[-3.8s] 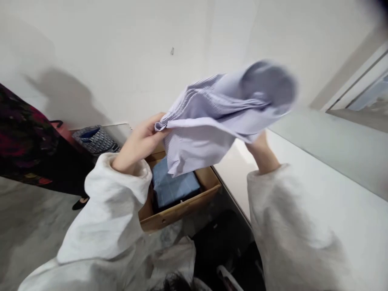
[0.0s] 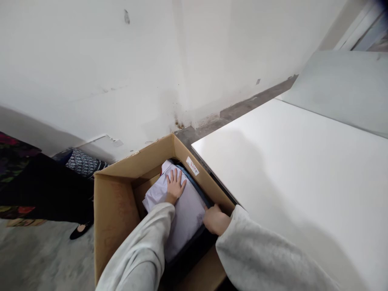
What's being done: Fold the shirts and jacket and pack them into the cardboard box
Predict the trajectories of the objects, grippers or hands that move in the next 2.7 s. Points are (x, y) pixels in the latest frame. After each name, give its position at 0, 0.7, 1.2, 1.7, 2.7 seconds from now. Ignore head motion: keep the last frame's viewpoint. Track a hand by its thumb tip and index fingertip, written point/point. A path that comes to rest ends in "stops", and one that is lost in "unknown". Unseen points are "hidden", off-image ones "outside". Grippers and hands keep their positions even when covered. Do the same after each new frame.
folded lavender shirt: (179, 212) (183, 211) (214, 267) (214, 267) hidden
left hand: (185, 180)/(181, 171) (185, 180)/(180, 172) (180, 171)/(181, 160) (270, 192)/(291, 182) unknown

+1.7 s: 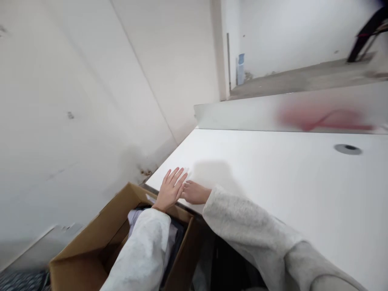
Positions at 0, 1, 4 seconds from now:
left hand: (182, 185)/(188, 175) (357, 206)/(368, 213) unknown
right hand: (190, 193)/(187, 194) outside (310, 148)/(311, 152)

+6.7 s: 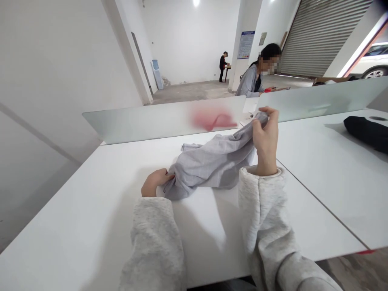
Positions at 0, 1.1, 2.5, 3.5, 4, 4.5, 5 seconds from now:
light grey button-up shirt: (207, 164) (198, 182) (184, 179) (194, 186) (205, 180) (188, 193) (189, 200)
left hand: (174, 175)/(168, 177) (211, 159)/(206, 150) (153, 149)/(154, 141) (183, 155)/(187, 148) (193, 159)/(192, 167) unknown
right hand: (254, 122)/(255, 109) (199, 159)/(192, 132) (202, 144)/(194, 132) (199, 151)/(199, 152) (234, 138)/(224, 137) (204, 152)/(197, 156) (186, 167)/(182, 170)

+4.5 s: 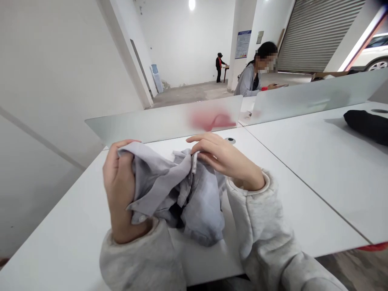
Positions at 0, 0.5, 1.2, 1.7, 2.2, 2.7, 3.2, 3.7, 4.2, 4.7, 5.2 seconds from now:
light grey button-up shirt: (185, 192) (187, 200) (191, 198) (189, 195) (190, 197) (189, 199) (191, 197) (194, 196) (196, 197) (191, 181) (176, 174)
right hand: (199, 153)/(193, 157) (184, 168)/(180, 171) (191, 153)/(188, 157) (188, 164)/(189, 164) (191, 165)/(191, 169) (188, 166)/(181, 175) (185, 159)/(186, 159) (194, 157)/(193, 156) (194, 153)/(194, 150) (202, 150)/(202, 124) (222, 158)/(221, 155)

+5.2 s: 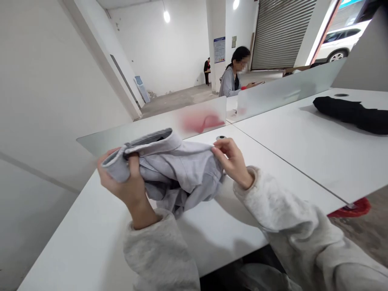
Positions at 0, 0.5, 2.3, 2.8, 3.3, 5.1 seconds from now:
light grey button-up shirt: (176, 172) (174, 182) (178, 198) (171, 186) (189, 194) hidden
right hand: (214, 152)/(213, 149) (208, 199)/(209, 204) (226, 206)/(227, 187) (277, 166)/(276, 166) (256, 129)/(255, 121) unknown

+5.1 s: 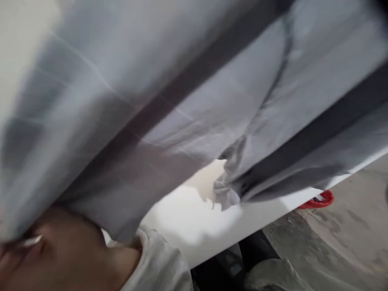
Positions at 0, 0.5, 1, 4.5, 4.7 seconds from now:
light grey button-up shirt: hidden (219, 164) (221, 187) (235, 175) (236, 178)

